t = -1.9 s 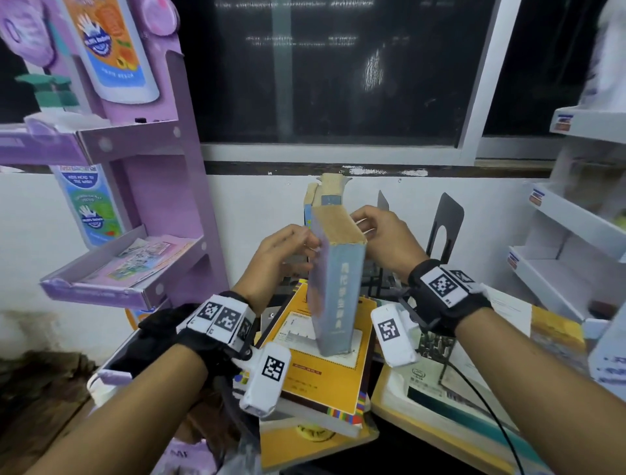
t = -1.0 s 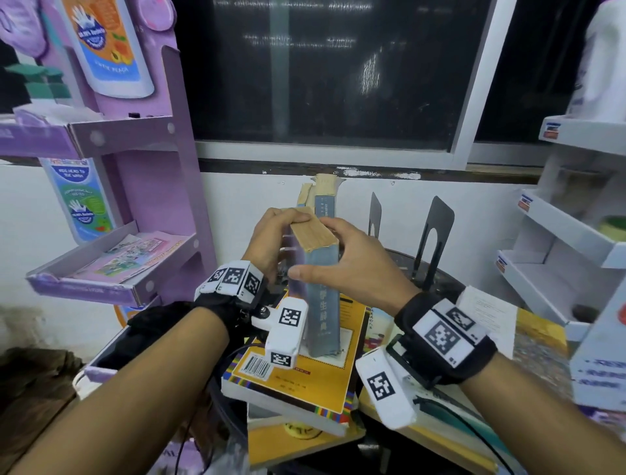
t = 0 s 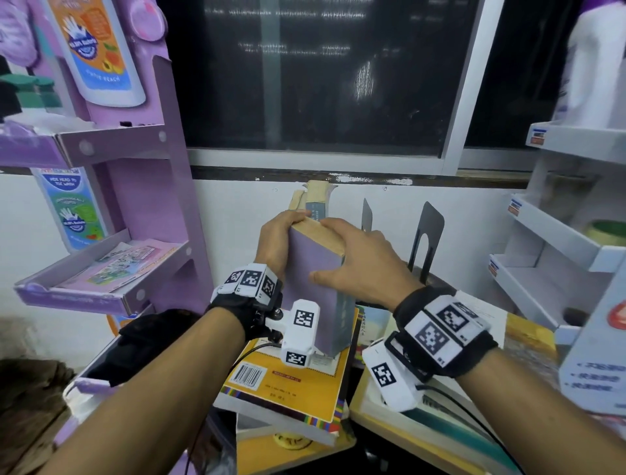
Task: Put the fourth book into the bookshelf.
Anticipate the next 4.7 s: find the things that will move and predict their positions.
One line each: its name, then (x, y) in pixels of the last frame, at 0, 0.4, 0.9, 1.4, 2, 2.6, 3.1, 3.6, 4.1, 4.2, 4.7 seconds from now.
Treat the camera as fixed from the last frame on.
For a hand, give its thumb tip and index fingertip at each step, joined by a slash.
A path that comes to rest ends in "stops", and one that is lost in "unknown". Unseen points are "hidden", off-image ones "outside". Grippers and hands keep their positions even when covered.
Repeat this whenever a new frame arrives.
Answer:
thick blue and purple dictionary: (321, 290) (316, 291) (356, 283) (359, 252) (339, 245) (337, 250) (334, 247) stops
left hand: (309, 214)/(318, 215) (297, 217)/(311, 210) (300, 187)/(311, 189) (308, 196)/(305, 182) (319, 206)/(320, 191) stops
right hand: (307, 272)/(319, 217) (308, 265)/(313, 216) (350, 250)/(361, 205) (357, 221)/(372, 190) (337, 220)/(347, 208) (325, 228)/(337, 220) (322, 253)/(339, 211) stops

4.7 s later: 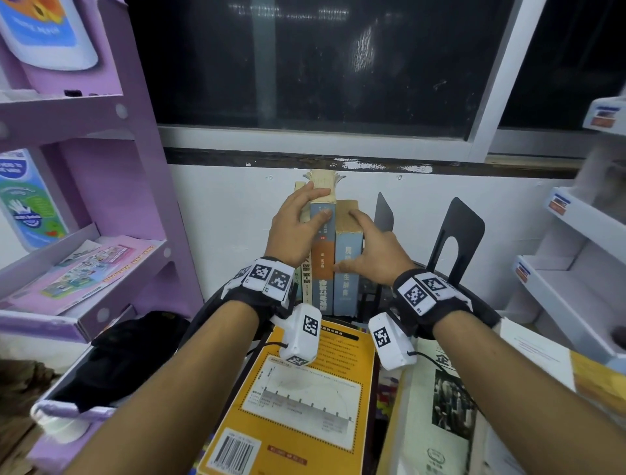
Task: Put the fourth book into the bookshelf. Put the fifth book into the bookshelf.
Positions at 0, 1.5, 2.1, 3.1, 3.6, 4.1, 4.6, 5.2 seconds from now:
thick blue and purple dictionary: (347, 257) (358, 271) stops
white and yellow book with painting cover: (553, 370) (553, 370) (546, 430) (542, 375) (522, 326) (530, 349) (508, 359) (444, 308)
left hand: (328, 207)/(328, 189) (512, 327)/(466, 282) (540, 422)/(541, 414) (521, 384)/(492, 305) (503, 282)/(468, 235) (518, 265)/(496, 249) (497, 260)/(490, 253) (369, 218)/(369, 195)
right hand: (331, 268)/(349, 209) (519, 330)/(514, 295) (568, 389)/(592, 364) (587, 346)/(625, 306) (572, 310)/outside (594, 327)/(604, 260) (558, 345)/(534, 242) (442, 255)/(457, 201)

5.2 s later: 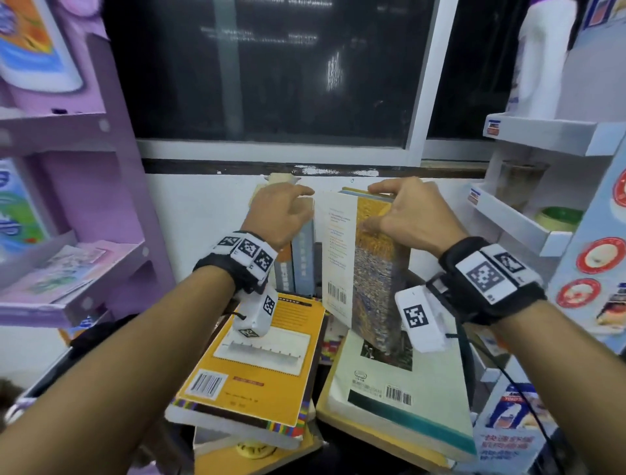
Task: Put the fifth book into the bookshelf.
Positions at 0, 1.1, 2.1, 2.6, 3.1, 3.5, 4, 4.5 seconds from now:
white and yellow book with painting cover: (367, 266) (342, 235) (327, 239) (328, 247) (330, 244) (324, 239) stops
left hand: (310, 203)/(311, 187) (306, 213)/(305, 214) (308, 227)/(305, 209) (311, 227)/(307, 210) (311, 227)/(306, 212) (313, 228)/(311, 212) (311, 229)/(308, 202) (300, 233)/(300, 203)
right hand: (355, 222)/(368, 186) (334, 197)/(346, 172) (323, 203)/(333, 191) (311, 245)/(315, 195) (324, 246)/(320, 192) (315, 243)/(310, 195) (315, 241)/(315, 190) (318, 245)/(314, 192)

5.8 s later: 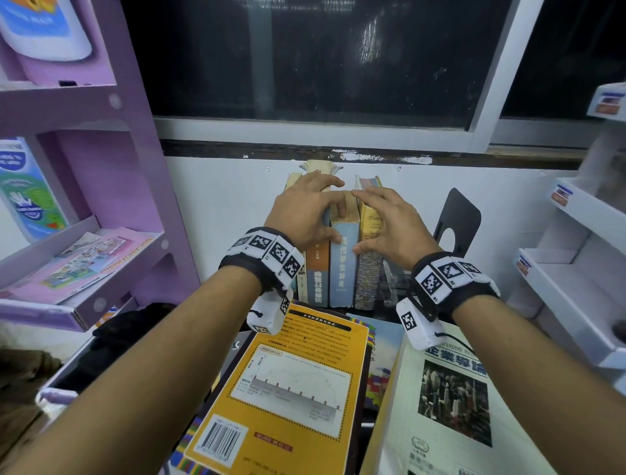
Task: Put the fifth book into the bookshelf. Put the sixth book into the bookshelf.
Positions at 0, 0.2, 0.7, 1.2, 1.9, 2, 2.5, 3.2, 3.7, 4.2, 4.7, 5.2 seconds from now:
orange book with black spine: (286, 394) (286, 394) (286, 394) (286, 394) (289, 393) (288, 392) (286, 381) (294, 313) (286, 326) (285, 342) (311, 326) (436, 317)
left hand: (343, 240)/(340, 215) (343, 237)/(343, 213) (312, 240)/(315, 204) (282, 309)/(263, 279) (283, 368)/(287, 345) (286, 363)/(286, 346) (263, 372)/(259, 335) (262, 304)/(239, 232) (246, 231)/(231, 215) (240, 247)/(242, 215) (261, 206)/(269, 187) (335, 204)/(337, 188)
right hand: (353, 250)/(356, 191) (353, 248)/(355, 191) (361, 254)/(372, 198) (338, 311)/(372, 281) (326, 385)/(347, 358) (323, 390)/(345, 352) (318, 376)/(351, 318) (331, 267)/(360, 218) (323, 259)/(356, 224) (285, 323)/(276, 215) (323, 269)/(312, 172) (447, 218)/(454, 152)

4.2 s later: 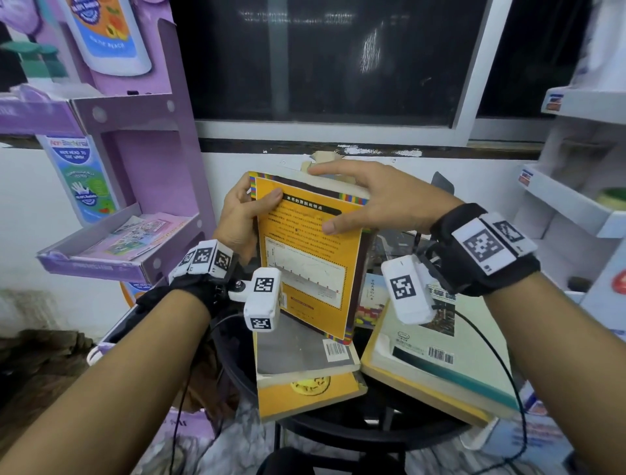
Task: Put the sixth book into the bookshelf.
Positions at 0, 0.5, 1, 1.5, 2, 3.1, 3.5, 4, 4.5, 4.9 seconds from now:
orange book with black spine: (311, 255) (330, 240) (412, 225) (443, 198) (419, 181) (387, 190) (384, 189) (384, 188) (385, 188) (390, 183)
left hand: (282, 194)/(279, 178) (297, 164)/(299, 157) (342, 171)/(344, 162) (386, 171)/(385, 160) (388, 187)/(383, 174) (386, 201)/(379, 167) (388, 204)/(376, 177) stops
right hand: (317, 219)/(308, 166) (339, 187)/(331, 137) (410, 165)/(416, 128) (441, 153)/(451, 123) (425, 145)/(431, 126) (388, 172)/(392, 161) (373, 158)/(380, 168) (374, 166)/(382, 162) (381, 166)/(385, 154) (383, 185)/(388, 154)

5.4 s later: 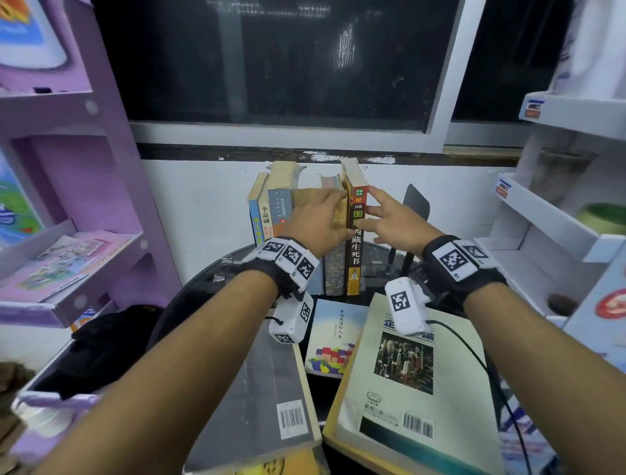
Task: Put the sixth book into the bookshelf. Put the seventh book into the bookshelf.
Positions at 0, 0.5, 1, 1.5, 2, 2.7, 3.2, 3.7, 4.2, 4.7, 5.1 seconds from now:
orange book with black spine: (355, 230) (381, 271) stops
pale green business textbook: (416, 377) (416, 377) (410, 361) (410, 361) (405, 357) (405, 308) (408, 284) (415, 288) (412, 292) stops
left hand: (352, 229)/(343, 189) (366, 252)/(356, 218) (398, 338)/(374, 297) (398, 374)/(371, 319) (388, 370)/(372, 326) (378, 322)/(366, 270) (383, 253)/(362, 221) (390, 206)/(364, 194) (392, 210)/(377, 203) (390, 211)/(380, 205) (387, 206)/(384, 201)
right hand: (352, 222)/(357, 184) (385, 267)/(388, 249) (438, 335)/(459, 313) (451, 369)/(469, 327) (446, 364)/(465, 302) (445, 304)/(479, 229) (445, 298)/(512, 229) (458, 267)/(526, 247) (445, 267)/(433, 219) (450, 279)/(424, 216) (456, 276)/(428, 220)

